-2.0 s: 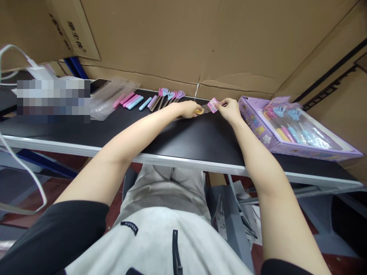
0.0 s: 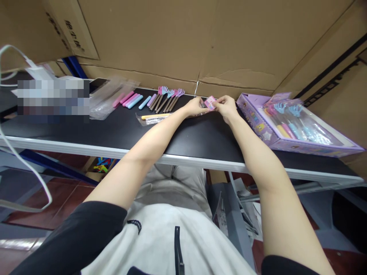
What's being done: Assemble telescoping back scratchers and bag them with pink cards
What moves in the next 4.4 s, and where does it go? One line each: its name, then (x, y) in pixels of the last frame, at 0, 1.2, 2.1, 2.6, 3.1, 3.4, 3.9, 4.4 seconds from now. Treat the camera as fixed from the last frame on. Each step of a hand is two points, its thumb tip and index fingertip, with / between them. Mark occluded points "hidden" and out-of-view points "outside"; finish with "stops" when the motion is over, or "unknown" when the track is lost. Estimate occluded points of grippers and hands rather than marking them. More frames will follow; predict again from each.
left hand: (207, 111)/(204, 107) (201, 100)/(201, 104) (202, 99)/(201, 102) (203, 99)/(203, 102) (204, 99)/(201, 104) (204, 99)/(200, 103) (208, 107)/(203, 104) (209, 115)/(204, 105)
right hand: (207, 103)/(217, 100) (203, 106)/(209, 99) (202, 108)/(207, 100) (205, 105)/(210, 101) (203, 100)/(210, 102) (203, 103)/(210, 102) (206, 106)/(212, 100) (205, 108)/(206, 98)

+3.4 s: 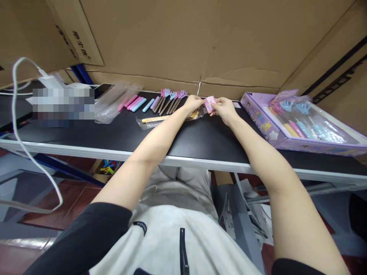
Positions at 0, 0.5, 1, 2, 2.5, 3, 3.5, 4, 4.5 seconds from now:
left hand: (206, 100)/(203, 104) (211, 108)/(206, 105) (213, 115)/(207, 106) (207, 117)/(205, 105) stops
right hand: (206, 104)/(213, 102) (209, 107)/(215, 101) (208, 108)/(209, 99) (211, 107)/(214, 102) (212, 103)/(217, 99) (211, 108)/(211, 99) (208, 105)/(209, 103) (208, 107)/(215, 106) (214, 102)/(216, 104)

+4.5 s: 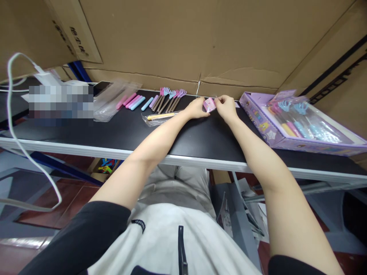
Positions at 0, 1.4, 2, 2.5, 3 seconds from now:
small pink card: (209, 105) (206, 104) (210, 99) (172, 42) (137, 62)
yellow back scratcher in clear bag: (173, 115) (173, 114) (183, 110) (173, 87) (166, 88)
left hand: (206, 116)/(206, 106) (206, 113)/(206, 99) (190, 111)/(190, 110) (175, 74)/(168, 71) unknown
right hand: (213, 101)/(215, 103) (207, 102)/(208, 102) (212, 101)/(212, 100) (192, 98)/(197, 92) (178, 106)/(187, 107)

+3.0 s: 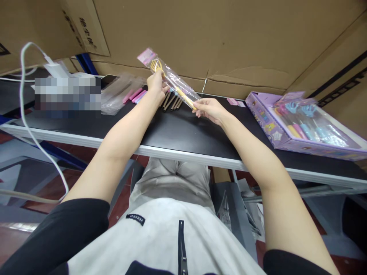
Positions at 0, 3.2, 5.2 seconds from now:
yellow back scratcher in clear bag: (174, 85) (293, 118) hidden
right hand: (185, 103)/(193, 105) (314, 132)/(319, 132) (273, 116)/(275, 116)

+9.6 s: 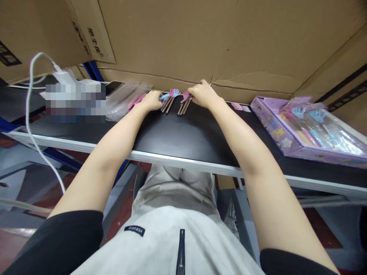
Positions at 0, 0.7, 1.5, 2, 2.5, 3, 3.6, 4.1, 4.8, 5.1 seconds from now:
light blue handle grip: (164, 98) (166, 99) (173, 99) (179, 100) (180, 99) (189, 101) (183, 97) (186, 98) (204, 105) (202, 107)
metal shaft with blue claw: hidden (179, 106) (197, 102) (201, 104) (203, 102) (207, 104) (202, 100) (203, 100) (210, 94) (201, 100)
left hand: (163, 102)/(163, 101) (162, 104)/(164, 102) (164, 103)/(172, 99) (173, 104)/(179, 100) (173, 101)/(180, 98) (182, 104)/(189, 101) (176, 101)/(182, 97) (178, 102)/(185, 98) (199, 112)/(199, 110) (200, 115)/(199, 110)
right hand: (190, 96)/(187, 95) (187, 107)/(180, 106) (201, 104)/(198, 102) (203, 107)/(200, 105) (204, 104)/(198, 103) (197, 103)/(193, 105) (202, 101)/(201, 105) (204, 102)/(201, 105) (217, 96)/(211, 86) (217, 109)/(213, 102)

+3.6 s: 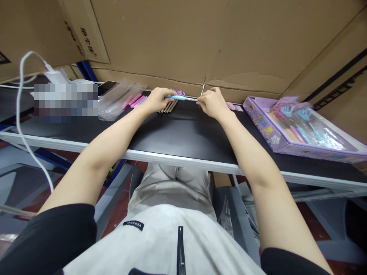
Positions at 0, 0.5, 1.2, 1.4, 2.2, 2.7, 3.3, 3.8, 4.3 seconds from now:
light blue handle grip: (178, 97) (181, 98) (198, 104) (197, 107) (193, 114) stops
metal shaft with blue claw: (196, 99) (197, 100) (204, 94) (195, 100) stops
left hand: (171, 100)/(177, 97) (173, 101)/(179, 98) (193, 111)/(193, 109) (195, 115)/(194, 110) (161, 94)/(161, 85) (158, 95)/(158, 90) (156, 103)/(159, 98) (159, 104)/(165, 104) (158, 103)/(161, 104)
right hand: (196, 101)/(195, 105) (198, 101)/(195, 104) (211, 95)/(205, 86) (211, 108)/(207, 102) (212, 113)/(209, 112) (212, 113)/(209, 112) (211, 113)/(209, 113) (211, 113)/(209, 112) (199, 111)/(189, 107)

